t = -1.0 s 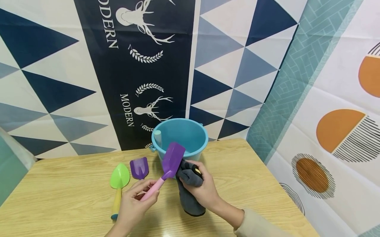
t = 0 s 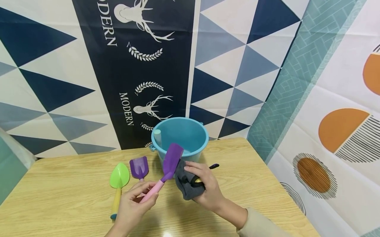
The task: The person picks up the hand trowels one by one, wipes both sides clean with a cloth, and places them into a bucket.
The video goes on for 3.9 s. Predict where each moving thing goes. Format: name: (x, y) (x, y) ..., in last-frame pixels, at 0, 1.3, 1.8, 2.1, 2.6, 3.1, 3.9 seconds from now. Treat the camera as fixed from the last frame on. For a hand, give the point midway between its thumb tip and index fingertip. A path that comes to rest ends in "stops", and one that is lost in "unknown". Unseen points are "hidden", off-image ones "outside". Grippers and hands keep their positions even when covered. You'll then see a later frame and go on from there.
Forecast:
purple trowel with pink handle: (166, 176) (169, 185) (169, 181) (172, 185) (170, 182) (170, 185) (171, 186)
dark grey cloth: (189, 180) (195, 174) (190, 181) (199, 170) (191, 183) (197, 173) (201, 168)
left hand: (163, 190) (162, 198) (163, 194) (164, 197) (164, 194) (163, 196) (162, 197)
right hand: (191, 175) (198, 169) (193, 174) (202, 162) (193, 170) (199, 164) (205, 157)

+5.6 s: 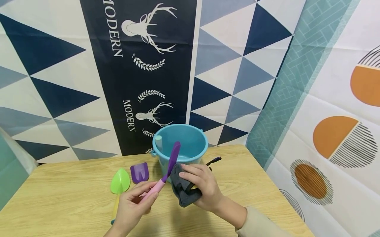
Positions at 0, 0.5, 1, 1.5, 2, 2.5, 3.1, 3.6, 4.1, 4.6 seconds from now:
purple trowel with pink handle: (167, 176) (169, 177) (166, 172) (159, 166) (155, 162) (157, 155) (157, 151) (159, 149) (160, 147) (159, 150)
dark grey cloth: (184, 186) (191, 177) (184, 187) (188, 186) (188, 187) (188, 187) (188, 187) (188, 186) (187, 189) (186, 192)
left hand: (162, 188) (163, 190) (161, 185) (153, 180) (151, 173) (150, 167) (150, 158) (153, 155) (155, 152) (156, 151)
right hand: (188, 179) (194, 173) (188, 184) (191, 183) stops

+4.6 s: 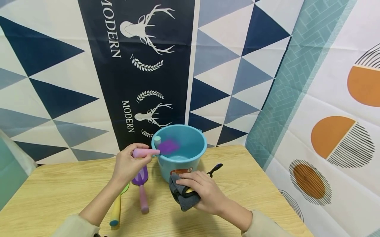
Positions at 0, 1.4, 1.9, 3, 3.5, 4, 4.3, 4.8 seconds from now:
purple trowel with pink handle: (157, 151) (158, 146) (158, 142) (159, 144) stops
left hand: (155, 152) (163, 138) (163, 135) (164, 140) stops

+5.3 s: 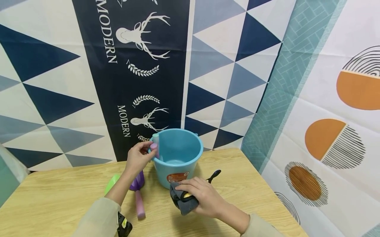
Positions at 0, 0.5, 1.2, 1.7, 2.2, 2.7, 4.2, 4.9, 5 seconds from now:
green trowel with yellow handle: (112, 186) (112, 186) (112, 186) (112, 186) (112, 186) (112, 186) (112, 186) (111, 200) (111, 200)
left hand: (160, 147) (157, 148) (146, 156) (137, 162) (129, 172) (123, 181) (121, 202) (122, 206) (122, 207)

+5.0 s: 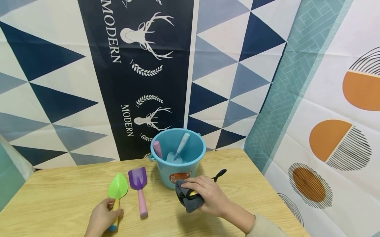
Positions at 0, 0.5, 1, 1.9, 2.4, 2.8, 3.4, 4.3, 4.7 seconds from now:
dark grey cloth: (189, 196) (189, 197) (190, 197) (189, 195) (187, 194) (186, 194) (185, 193) (182, 191) (180, 194)
green trowel with yellow handle: (117, 197) (116, 198) (115, 198) (114, 197) (118, 195) (126, 196) (136, 199) (148, 203) (152, 204)
left hand: (125, 205) (121, 205) (118, 204) (117, 203) (120, 204) (126, 205) (134, 209) (147, 212) (152, 212)
right hand: (191, 194) (190, 195) (191, 195) (191, 193) (188, 192) (187, 192) (187, 190) (182, 189) (181, 193)

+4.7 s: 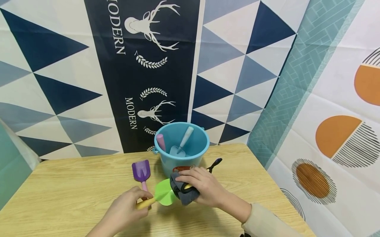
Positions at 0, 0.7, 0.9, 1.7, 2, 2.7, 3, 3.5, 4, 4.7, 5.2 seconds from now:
dark grey cloth: (184, 188) (180, 191) (179, 193) (186, 189) (190, 183) (183, 193) (188, 188) (184, 191) (190, 187) (194, 182) (181, 190)
green trowel with yellow handle: (157, 197) (166, 197) (166, 196) (166, 194) (165, 192) (167, 188) (166, 188) (164, 184) (164, 187) (160, 190) (165, 192)
left hand: (156, 205) (165, 204) (165, 203) (166, 201) (164, 199) (166, 197) (165, 197) (163, 194) (162, 195) (159, 200) (164, 200)
right hand: (185, 187) (181, 189) (181, 191) (186, 186) (190, 180) (181, 192) (187, 186) (182, 190) (188, 185) (193, 179) (181, 187)

